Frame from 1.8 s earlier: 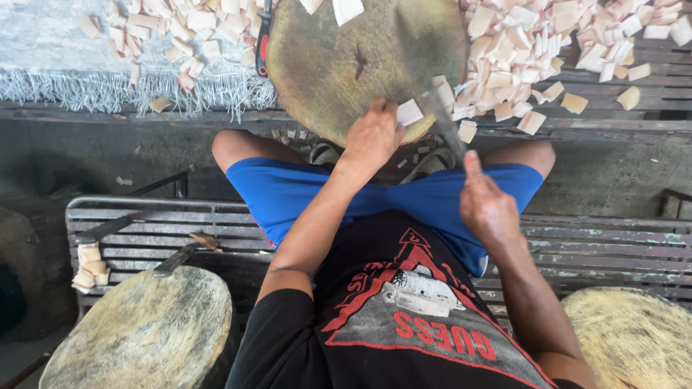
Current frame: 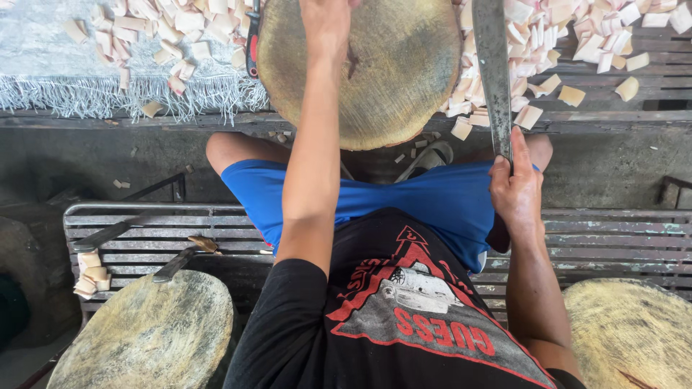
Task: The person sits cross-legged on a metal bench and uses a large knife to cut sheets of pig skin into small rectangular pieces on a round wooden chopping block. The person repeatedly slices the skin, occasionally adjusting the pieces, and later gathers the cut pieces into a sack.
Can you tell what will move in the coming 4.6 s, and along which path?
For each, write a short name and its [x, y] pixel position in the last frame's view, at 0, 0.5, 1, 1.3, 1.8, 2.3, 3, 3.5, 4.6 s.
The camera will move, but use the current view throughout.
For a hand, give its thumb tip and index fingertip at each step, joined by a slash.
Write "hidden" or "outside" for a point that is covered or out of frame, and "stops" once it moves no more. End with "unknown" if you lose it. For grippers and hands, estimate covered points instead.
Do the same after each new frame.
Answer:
large knife with wooden handle: [495, 92] [480, 95] [431, 89] [486, 85] [472, 86] [453, 86] [406, 99] [463, 74] [200, 332]
white pig skin strip: hidden [411, 102] [397, 113] [405, 106] [399, 104] [402, 101] [393, 101] hidden hidden
left hand: outside [389, 107]/[391, 92] [380, 116]/[380, 101] [388, 113]/[386, 98] [384, 108]/[381, 92] [390, 103]/[385, 92] [369, 120]/[359, 99] [386, 177]/[370, 155] [436, 100]/[458, 61]
right hand: [504, 160]/[519, 127] [490, 169]/[509, 134] [469, 178]/[473, 146] [474, 177]/[489, 148] [470, 178]/[482, 148] [461, 179]/[472, 147] [450, 182]/[453, 149] [497, 144]/[507, 112] [422, 124]/[473, 95]

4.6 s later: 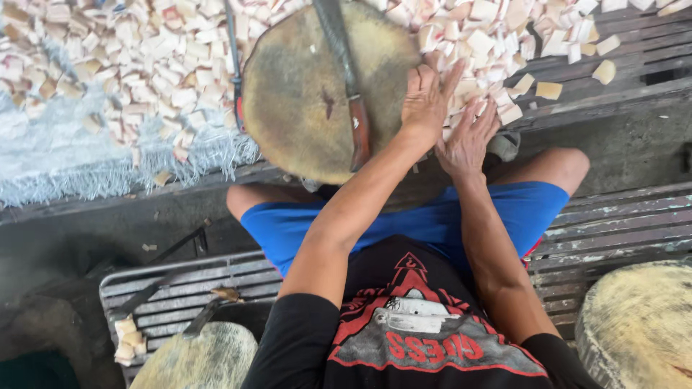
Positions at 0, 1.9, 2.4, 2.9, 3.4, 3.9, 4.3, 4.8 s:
large knife with wooden handle: [347, 76] [347, 76] [347, 76] [347, 76] [347, 76] [347, 76] [347, 76] [503, 116]
bundle of pig skin sheets: hidden hidden [469, 42] [422, 64] [462, 99] [504, 136] [414, 89] [231, 78]

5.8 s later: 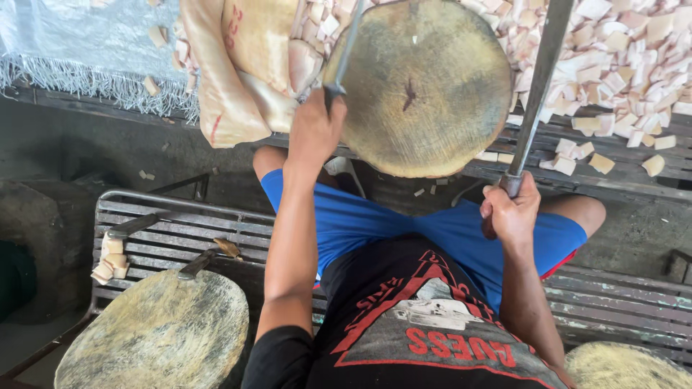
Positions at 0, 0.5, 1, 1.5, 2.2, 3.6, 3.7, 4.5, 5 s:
large knife with wooden handle: [537, 97] [587, 123] [571, 99] [517, 109] [402, 130] [598, 135] [583, 104] outside outside
honing steel with red and black handle: [348, 45] [472, 166] [465, 142] [422, 117] [439, 113] [469, 116] [483, 122] outside outside
bundle of pig skin sheets: [249, 65] [249, 65] [249, 65] [249, 65] [249, 65] [249, 65] [249, 65] [249, 65] outside
left hand: [342, 97]/[331, 99] [415, 199]/[412, 188] [408, 178]/[401, 172] [365, 185]/[365, 181] [390, 165]/[383, 163] [403, 177]/[401, 164] [425, 165]/[425, 151] [250, 5]/outside [193, 55]/[176, 49]
right hand: [495, 187]/[503, 183] [488, 190]/[503, 178] [475, 193]/[481, 195] [544, 163]/[556, 155] [440, 177]/[450, 168] [592, 135]/[602, 131] [575, 110]/[575, 111] [404, 82]/[409, 74] [413, 83]/[409, 72]

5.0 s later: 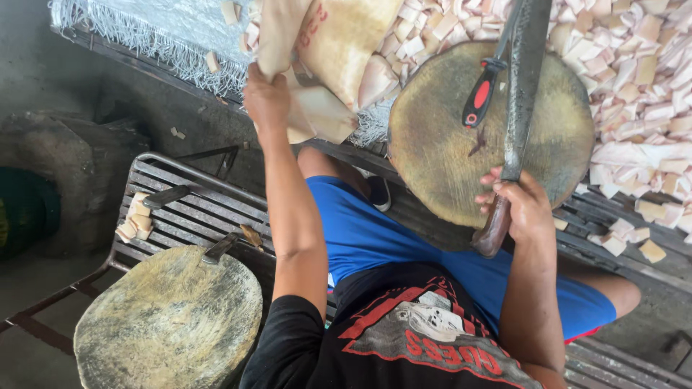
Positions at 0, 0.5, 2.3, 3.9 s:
large knife with wooden handle: [521, 108] [549, 123] outside outside
bundle of pig skin sheets: [319, 59] [316, 67] [367, 90] [367, 90]
long pig skin sheet: [276, 38] [277, 96] [523, 102] hidden
left hand: [279, 80]/[263, 68] [233, 71]/[246, 56] [435, 33]/[441, 29] unknown
right hand: [501, 186]/[499, 170] [520, 183]/[511, 179] [679, 272]/[664, 264] outside

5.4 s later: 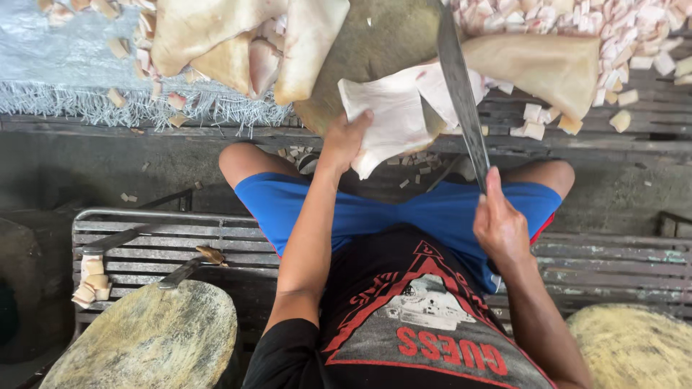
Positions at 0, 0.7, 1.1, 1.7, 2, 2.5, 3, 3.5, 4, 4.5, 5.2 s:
large knife with wooden handle: [465, 108] [545, 82] [442, 92] [431, 94] [421, 103] [415, 103] [450, 81] [428, 91] [583, 165] [486, 95] [419, 97]
long pig skin sheet: [492, 70] [491, 70] [515, 65] stops
white pig skin slab: [387, 121] [391, 128] [365, 122] [389, 108] [383, 113] [382, 116] [379, 126] [390, 116] [384, 115] [377, 117] [380, 126]
left hand: [369, 115]/[371, 115] [374, 125]/[376, 119] [368, 114]/[373, 112] [385, 115]/[368, 111] [384, 124]/[364, 113] [381, 123]/[367, 108] [367, 123]/[379, 106] [375, 109]/[375, 87] [353, 105]/[338, 98] [352, 101]/[342, 97] [360, 99]/[353, 92]
right hand: [481, 199]/[493, 169] [494, 185]/[523, 163] [470, 179]/[477, 143] [458, 184]/[464, 151] [458, 185]/[461, 150] [448, 181]/[453, 140] [474, 171]/[478, 134] [457, 180]/[461, 143] [507, 182]/[554, 157] [488, 182]/[510, 149] [449, 174]/[455, 141]

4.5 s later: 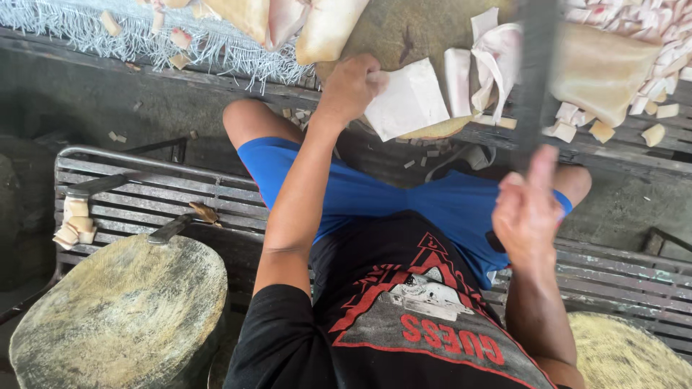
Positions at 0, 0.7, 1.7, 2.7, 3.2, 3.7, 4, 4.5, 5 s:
large knife with wooden handle: [533, 92] [457, 84] [587, 104] [572, 91] [599, 100] [579, 101] [560, 104] [481, 71] [482, 74]
long pig skin sheet: [584, 70] [584, 70] [584, 70] [584, 70] [588, 43] outside hidden hidden hidden
bunch of pig skin strips: hidden hidden [492, 68] [447, 13] outside stops
white pig skin strip: hidden hidden hidden [439, 32] [439, 32] [439, 32] [457, 67] [456, 100] [457, 106]
left hand: [383, 78]/[372, 72] [391, 76]/[384, 68] [423, 110]/[497, 59] unknown
right hand: [515, 184]/[549, 153] [473, 170]/[488, 136] [538, 183]/[585, 150] [528, 176]/[568, 146] [540, 183]/[586, 155] [532, 184]/[573, 151] [525, 185]/[564, 150] [489, 174]/[507, 134] [492, 174]/[509, 135]

